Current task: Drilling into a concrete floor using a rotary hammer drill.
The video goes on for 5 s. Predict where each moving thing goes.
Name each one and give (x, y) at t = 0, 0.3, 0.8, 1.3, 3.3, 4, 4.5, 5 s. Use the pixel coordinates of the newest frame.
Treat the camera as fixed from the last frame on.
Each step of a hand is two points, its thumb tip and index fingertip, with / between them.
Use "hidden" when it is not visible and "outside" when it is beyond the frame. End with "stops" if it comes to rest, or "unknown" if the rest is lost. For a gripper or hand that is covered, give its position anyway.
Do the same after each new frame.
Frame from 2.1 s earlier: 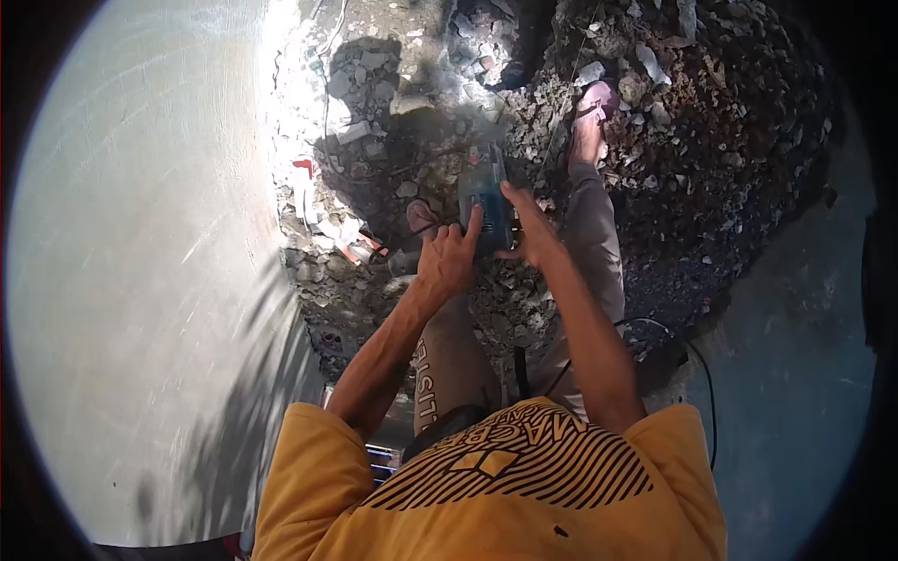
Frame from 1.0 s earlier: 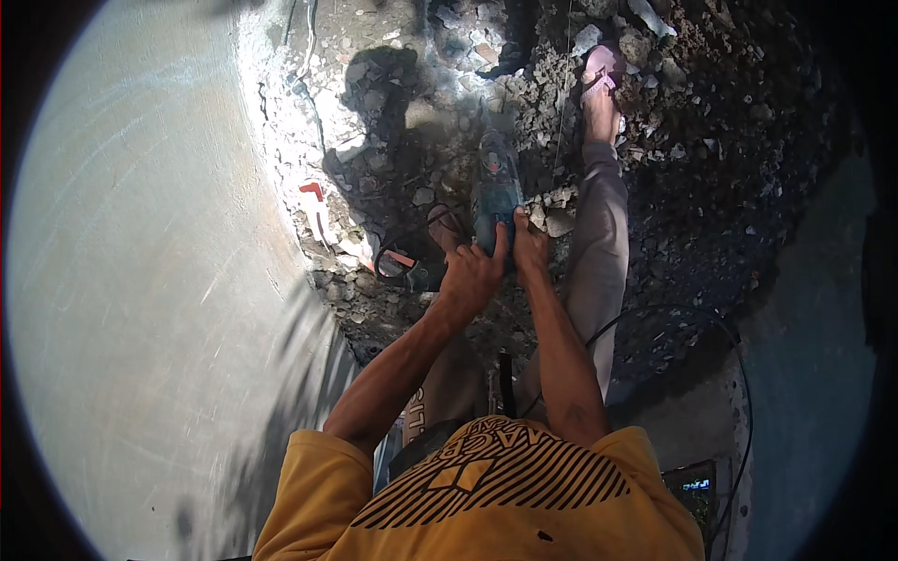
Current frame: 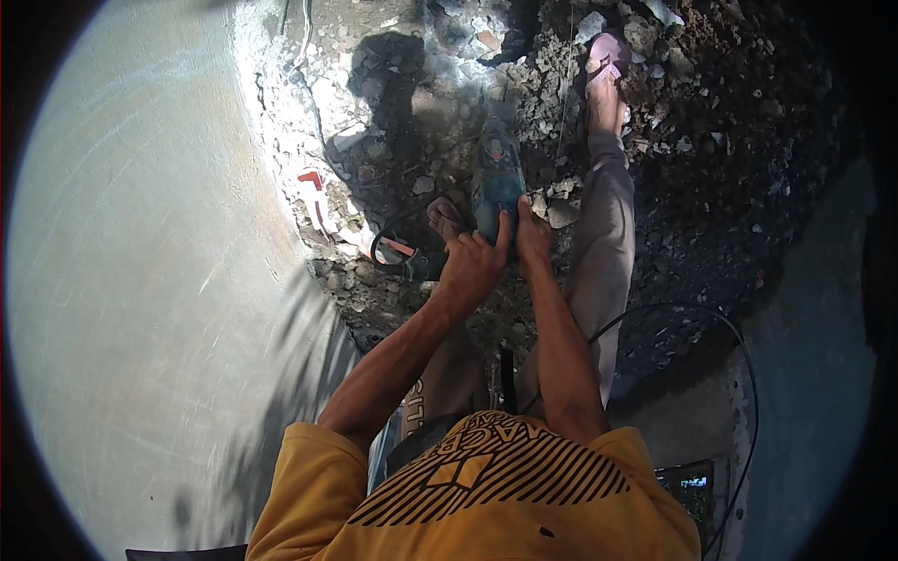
teal corded rotary hammer drill: (498, 182) (499, 184) (498, 184) (490, 188) (522, 150) (519, 140) (518, 131) (517, 130)
left hand: (484, 256)/(501, 215) (485, 258)/(502, 216) (483, 260)/(499, 216) (474, 269)/(493, 223) (515, 201)/(528, 178) (517, 186)/(537, 160) (515, 174)/(523, 148) (514, 171)/(519, 150)
right hand: (527, 197)/(517, 212) (530, 197)/(520, 221) (527, 196)/(519, 219) (515, 198)/(517, 219) (525, 173)/(504, 166) (524, 175)/(496, 173) (526, 162)/(499, 161) (526, 161)/(499, 162)

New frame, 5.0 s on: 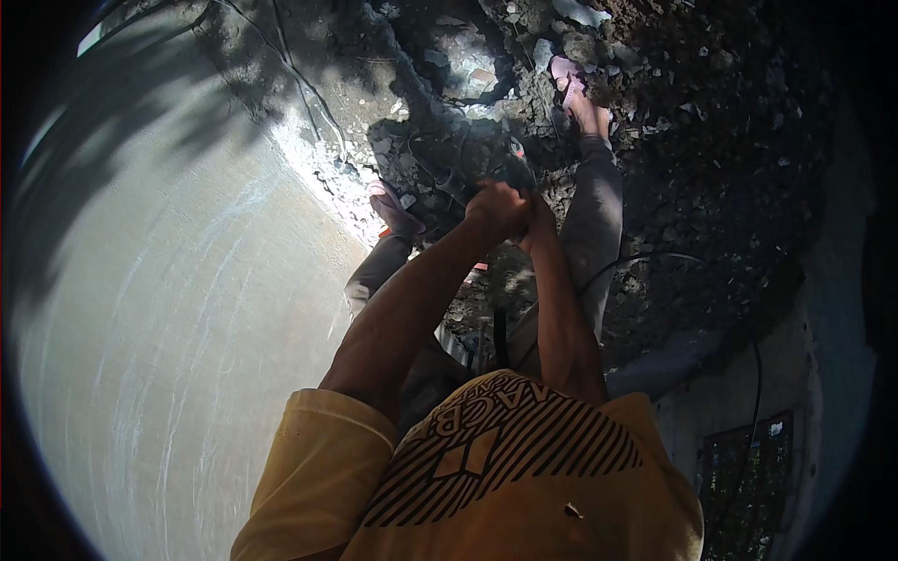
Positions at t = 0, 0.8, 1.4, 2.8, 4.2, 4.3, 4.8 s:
teal corded rotary hammer drill: (515, 173) (512, 169) (515, 166) (519, 164) (485, 187) (497, 189) (494, 171)
left hand: (514, 215)/(514, 197) (518, 210)/(514, 199) (514, 205)/(509, 202) (505, 204)/(507, 198) (469, 247)/(488, 210) (479, 248)/(498, 211) (483, 218)/(494, 179)
right hand: (534, 188)/(517, 193) (535, 187)/(516, 189) (532, 178)/(513, 178) (529, 173)/(513, 173) (514, 199)/(505, 213) (523, 202)/(510, 214) (517, 179)/(497, 189)

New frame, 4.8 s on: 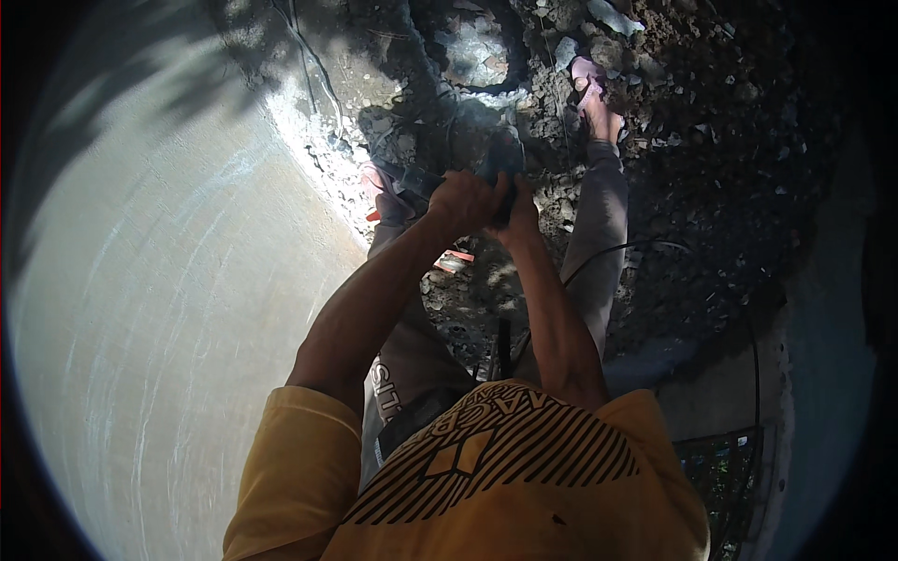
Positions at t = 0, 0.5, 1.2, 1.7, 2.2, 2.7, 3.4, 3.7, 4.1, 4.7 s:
teal corded rotary hammer drill: (501, 163) (495, 165) (511, 167) (517, 167) stops
left hand: (486, 211)/(502, 172) (477, 215)/(492, 182) (507, 217)/(515, 181) (516, 215)/(523, 184) stops
right hand: (523, 173)/(500, 182) (516, 181)/(495, 188) (537, 180)/(514, 188) (547, 180)/(525, 187) (548, 179)/(527, 184) (548, 177)/(528, 183) (546, 179)/(527, 189) (544, 177)/(529, 182) stops

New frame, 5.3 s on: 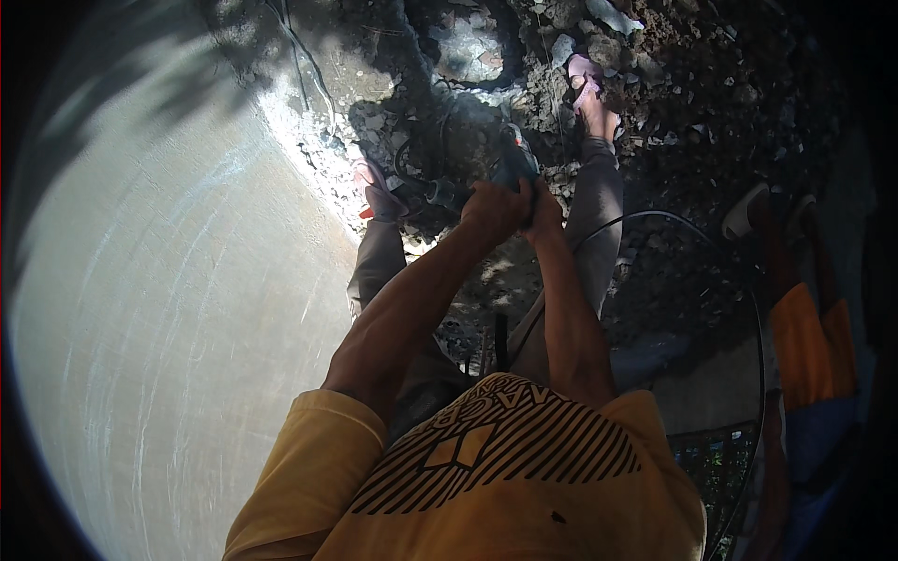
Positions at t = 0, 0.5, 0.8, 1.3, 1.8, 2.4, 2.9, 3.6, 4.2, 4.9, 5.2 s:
teal corded rotary hammer drill: (518, 164) (516, 163) (515, 164) (521, 162) (501, 155) (494, 165) (522, 190) (538, 174) (564, 174) stops
left hand: (516, 212)/(522, 182) (515, 210)/(521, 180) (513, 212)/(521, 181) (515, 209)/(522, 178) (481, 186)/(495, 155) (469, 217)/(483, 179) (493, 242)/(512, 206) (534, 225)/(544, 189) (566, 229)/(575, 193) (556, 221)/(562, 187) (551, 225)/(556, 192)
right hand: (545, 176)/(525, 180) (543, 175)/(524, 178) (542, 177)/(523, 180) (543, 173)/(524, 174) (518, 151)/(511, 161) (511, 171)/(520, 170) (548, 204)/(546, 201) (568, 187)/(547, 188) (589, 184)/(572, 188) (581, 177)/(563, 186) (575, 178)/(561, 184)

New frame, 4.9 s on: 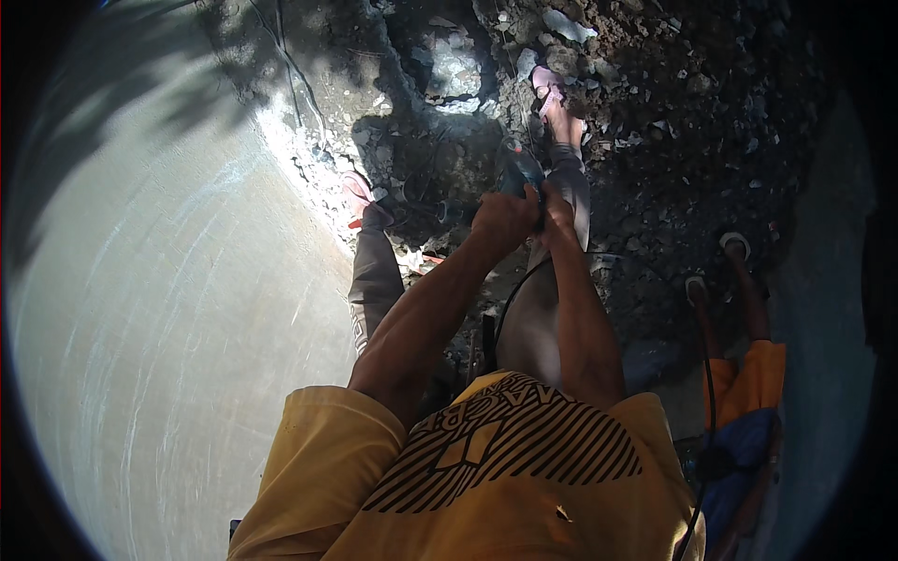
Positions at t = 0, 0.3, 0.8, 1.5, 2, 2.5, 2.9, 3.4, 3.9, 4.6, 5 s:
left hand: (521, 219)/(526, 188) (516, 223)/(520, 192) (518, 217)/(523, 186) (515, 218)/(518, 186) (514, 218)/(517, 184) (512, 220)/(514, 187) (512, 223)/(513, 188) (509, 225)/(510, 189) (510, 227)/(511, 190) (509, 233)/(508, 192) (509, 249)/(506, 202)

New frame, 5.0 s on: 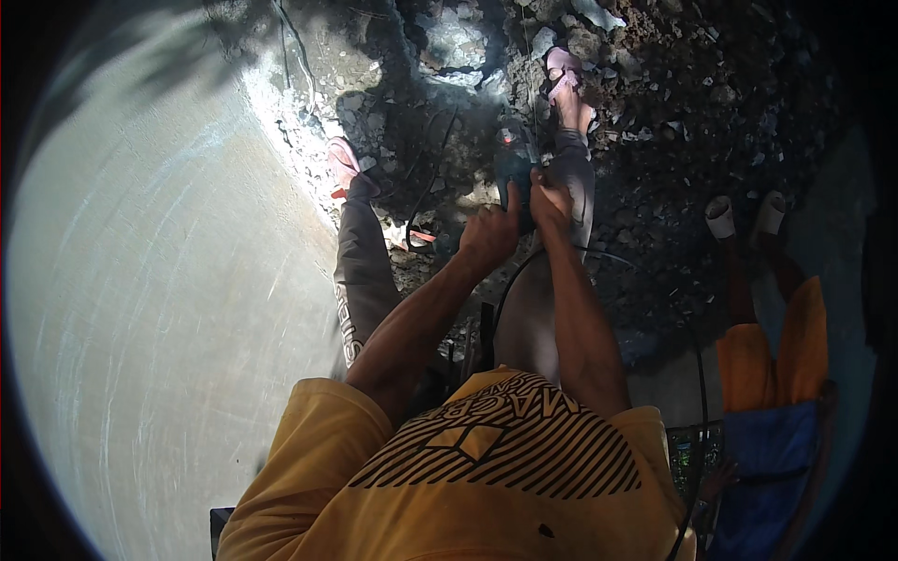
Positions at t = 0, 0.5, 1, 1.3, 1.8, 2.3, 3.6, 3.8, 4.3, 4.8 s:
teal corded rotary hammer drill: (514, 168) (521, 164) (530, 166) (541, 163) (547, 166) (542, 169) (537, 174) stops
left hand: (506, 233)/(507, 184) (518, 227)/(513, 179) (545, 231)/(524, 187) (573, 230)/(535, 187) (568, 225)/(547, 188) (558, 230)/(542, 192) (545, 238)/(532, 199) stops
right hand: (538, 169)/(543, 174) (540, 161)/(550, 169) (549, 164)/(564, 159) (561, 160)/(578, 154) (570, 165)/(585, 162) (566, 172)/(578, 169) (556, 183)/(573, 182) (555, 182)/(572, 181) unknown

